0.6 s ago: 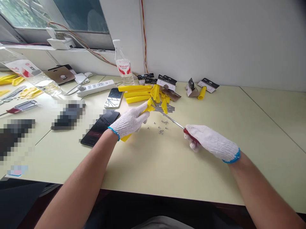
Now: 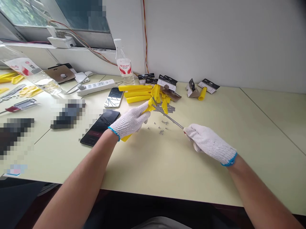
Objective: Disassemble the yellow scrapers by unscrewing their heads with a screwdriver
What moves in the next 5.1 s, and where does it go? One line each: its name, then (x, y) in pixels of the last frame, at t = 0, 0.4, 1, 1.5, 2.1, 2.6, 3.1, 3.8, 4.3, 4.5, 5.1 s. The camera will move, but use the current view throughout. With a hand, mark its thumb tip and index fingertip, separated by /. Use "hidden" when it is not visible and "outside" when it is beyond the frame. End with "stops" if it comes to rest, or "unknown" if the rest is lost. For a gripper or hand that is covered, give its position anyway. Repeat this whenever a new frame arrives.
left hand: (148, 115)/(154, 110) (149, 116)/(153, 101) (149, 116)/(155, 102) (149, 115)/(155, 103) (150, 114)/(154, 110) (150, 115)/(155, 107) (150, 115)/(154, 111) (150, 114)/(155, 108) (150, 114)/(154, 105) stops
right hand: (184, 128)/(188, 137) (187, 131)/(186, 130) (188, 131)/(188, 131) (185, 127)/(193, 137) (189, 130)/(188, 130) (187, 126)/(191, 136) (187, 123)/(190, 138) (184, 127)/(195, 138) (183, 130)/(193, 141) (185, 128)/(194, 139) (186, 127)/(190, 140)

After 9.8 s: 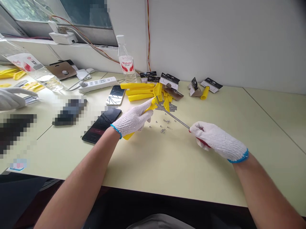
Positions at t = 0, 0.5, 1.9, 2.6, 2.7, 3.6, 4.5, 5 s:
red-handled screwdriver: (185, 125) hidden (200, 114) (206, 112) stops
yellow scraper: (141, 118) (140, 118) (143, 119) (146, 119) (146, 119) (139, 122) (143, 127) (134, 117)
left hand: (152, 113)/(157, 104) (152, 113)/(157, 105) (153, 113)/(158, 106) (157, 115)/(159, 105) (157, 116)/(159, 106) (152, 111)/(154, 110) (160, 116)/(156, 122) unknown

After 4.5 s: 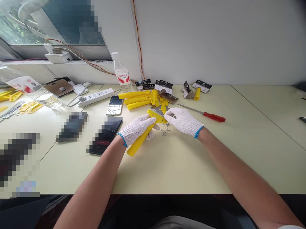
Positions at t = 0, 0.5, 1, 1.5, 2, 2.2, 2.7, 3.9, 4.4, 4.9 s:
red-handled screwdriver: (201, 113) (201, 113) (200, 113) (188, 111) (177, 125) (177, 125) (176, 124) (178, 126) (179, 126) (175, 127)
yellow scraper: (145, 132) (135, 124) (126, 116) (131, 117) (134, 122) (134, 122) (134, 122) (135, 123) hidden hidden
right hand: (165, 116)/(166, 119) (171, 112)/(173, 112) (204, 116)/(208, 120) (193, 113)/(194, 124) (181, 127)/(186, 135) (179, 128)/(188, 136) (179, 129)/(186, 137) (184, 125)/(192, 136) (183, 124)/(189, 135) (181, 124)/(180, 137)

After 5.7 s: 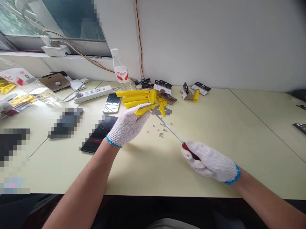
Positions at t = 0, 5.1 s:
red-handled screwdriver: (180, 141) (178, 130)
right hand: (183, 142)/(188, 158) (182, 133)/(192, 140)

